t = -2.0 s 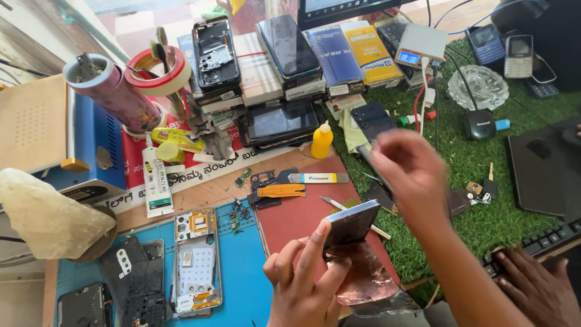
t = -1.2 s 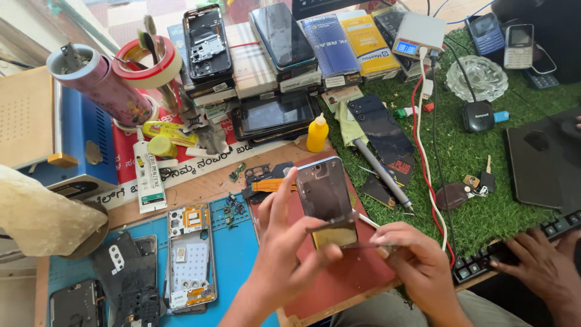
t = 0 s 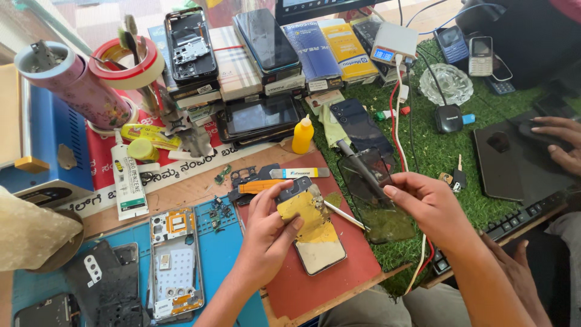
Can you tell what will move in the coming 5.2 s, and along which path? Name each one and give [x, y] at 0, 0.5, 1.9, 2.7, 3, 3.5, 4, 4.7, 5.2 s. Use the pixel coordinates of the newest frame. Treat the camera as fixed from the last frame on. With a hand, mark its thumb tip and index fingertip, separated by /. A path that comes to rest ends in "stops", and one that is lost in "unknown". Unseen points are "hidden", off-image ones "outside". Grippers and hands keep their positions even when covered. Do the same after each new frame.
blue-framed smartphone with peeling copper foil: [310, 225] [301, 227] [243, 213] [256, 211] [257, 211] [258, 208] [275, 206] stops
cracked dark screen glass: [375, 196] [377, 224] [302, 216] [307, 198] stops
left hand: [300, 223]/[302, 216] [292, 220]/[293, 217] [228, 198]/[233, 215] [247, 197]/[248, 213] [248, 197]/[250, 211] [250, 195]/[253, 207] [268, 199]/[277, 193] [223, 177]/[246, 164] [234, 185]/[273, 160]
right hand: [392, 193]/[383, 186] [393, 220]/[386, 215] [311, 200]/[309, 187] [317, 222]/[316, 206] [316, 223]/[318, 214] [320, 227]/[327, 219] [295, 219]/[298, 204] [293, 215]/[292, 213] [301, 226]/[302, 212]

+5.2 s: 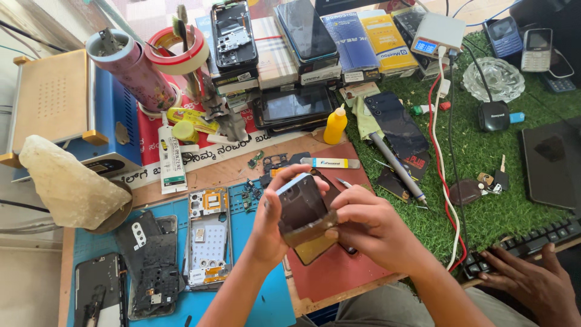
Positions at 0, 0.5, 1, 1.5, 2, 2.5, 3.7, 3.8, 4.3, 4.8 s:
blue-framed smartphone with peeling copper foil: [306, 218] [327, 230] [299, 218] [290, 210] [291, 211] [289, 207] [293, 207] [293, 207] [287, 213] [286, 216]
left hand: [266, 193]/[307, 166] [320, 269]/[346, 191] [289, 243]/[317, 179] [314, 218]/[305, 171] [315, 222]/[304, 170] [297, 204]/[295, 166] [280, 186]/[289, 164] [281, 186]/[290, 164] [300, 225]/[293, 174] [303, 247]/[293, 179]
right hand: [332, 237]/[334, 223] [355, 268]/[350, 248] [349, 292]/[342, 285] [343, 289]/[335, 279] [349, 287]/[340, 274] [355, 282]/[350, 271] [359, 281]/[354, 272] [358, 281]/[355, 273] [353, 286]/[346, 272] [367, 251]/[366, 230]

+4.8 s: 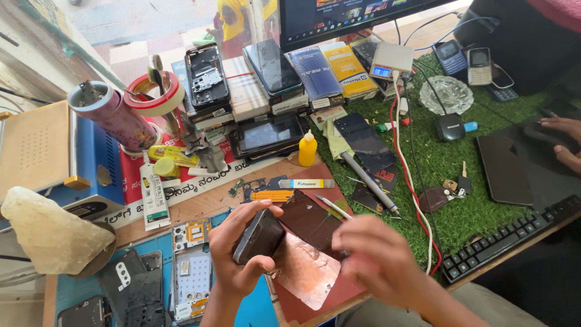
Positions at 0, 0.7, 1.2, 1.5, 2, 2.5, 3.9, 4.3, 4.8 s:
blue-framed smartphone with peeling copper foil: [261, 238] [251, 239] [245, 237] [246, 235] [244, 241] [262, 244] [271, 240] [264, 234] [265, 234]
small yellow squeeze bottle: [308, 150] [308, 150] [308, 148] [361, 219] [321, 244] [324, 240] [324, 239] [347, 220] [300, 146]
left hand: [276, 265]/[267, 202] [260, 271]/[261, 201] [237, 262]/[258, 199] [218, 257]/[268, 205] [213, 255]/[266, 207] [235, 243]/[287, 213] [248, 231]/[296, 207] [232, 234]/[293, 204] [234, 250]/[287, 204]
right hand: [343, 263]/[340, 243] [293, 174]/[320, 133] [299, 157]/[306, 144] [358, 241]/[352, 193] [336, 259]/[311, 231] [337, 258]/[316, 229] [336, 249]/[315, 230] [359, 233]/[340, 207] [299, 158]/[305, 135]

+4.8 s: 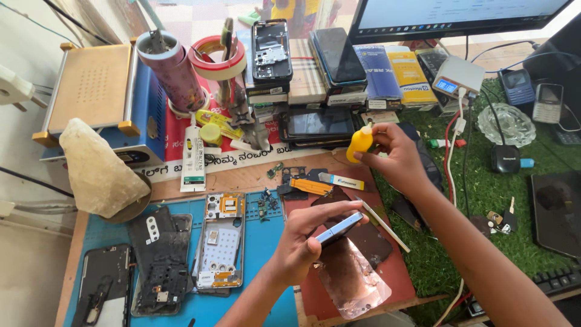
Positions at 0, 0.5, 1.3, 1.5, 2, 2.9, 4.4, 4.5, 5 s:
blue-framed smartphone with peeling copper foil: [338, 232] [333, 225] [323, 233] [323, 230] [309, 229] [328, 260] [331, 252] stops
thin white craft knife: [383, 225] [383, 225] [383, 225] [376, 216] [471, 295] [378, 309] [383, 301] [380, 299] [353, 293]
left hand: [313, 244]/[357, 203] [313, 232]/[348, 200] [305, 258]/[345, 200] [305, 255]/[345, 199] [302, 248]/[306, 191] [359, 326]/[311, 231] [361, 294]/[301, 231] [360, 292]/[301, 231] [362, 299]/[303, 229]
right hand: [357, 155]/[368, 133] [391, 183]/[398, 170] [383, 227]/[386, 217] [382, 235]/[379, 222] [460, 295]/[444, 278] [370, 304]/[381, 295] [366, 287]/[380, 282] [363, 287]/[377, 284] [347, 293]/[353, 296]

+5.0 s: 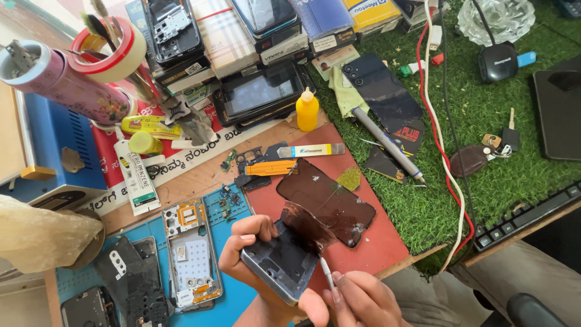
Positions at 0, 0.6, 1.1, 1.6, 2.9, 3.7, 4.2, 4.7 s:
blue-framed smartphone with peeling copper foil: [283, 258] [283, 258] [280, 261] [278, 259] [284, 260] [283, 255] [281, 255] [273, 244]
thin white craft knife: [332, 284] [342, 283] [383, 292] [384, 288] [354, 293] [357, 288] [347, 291] [356, 288]
left hand: [325, 313]/[250, 240] [329, 310]/[251, 239] [317, 322]/[244, 239] [312, 303]/[246, 237] [323, 310]/[249, 236] [320, 309]/[247, 235] [305, 305]/[244, 234] [272, 249]/[231, 220]
right hand: [327, 285]/[330, 292] [335, 282]/[348, 281] [364, 281]/[371, 275] [364, 281]/[369, 272] [336, 282]/[351, 280] [341, 278]/[350, 272] [333, 287]/[346, 281] [336, 279]/[347, 270]

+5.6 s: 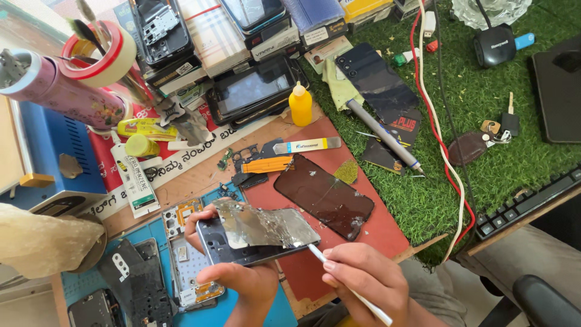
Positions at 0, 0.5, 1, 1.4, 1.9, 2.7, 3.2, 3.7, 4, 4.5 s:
blue-framed smartphone with peeling copper foil: [254, 239] [255, 233] [257, 230] [261, 231] [264, 230] [262, 239] [258, 254] [282, 273] [288, 274] [282, 292]
thin white craft knife: [350, 284] [340, 281] [352, 274] [351, 280] [330, 285] [384, 222] [360, 190] stops
left hand: [196, 283]/[206, 216] [181, 267]/[205, 211] [174, 244]/[212, 203] [180, 230]/[232, 187] [182, 234]/[221, 203] [186, 250]/[226, 194] [241, 321]/[240, 211] outside/[260, 238] [333, 304]/[266, 243] [326, 320]/[262, 262]
right hand: [325, 275]/[330, 263] [323, 272]/[325, 263] [334, 274]/[330, 263] [333, 275]/[330, 265] [319, 280]/[321, 272] [371, 224]/[374, 206] [336, 244]/[346, 197] [342, 248]/[340, 236] [370, 222]/[366, 195] [358, 218]/[320, 232]

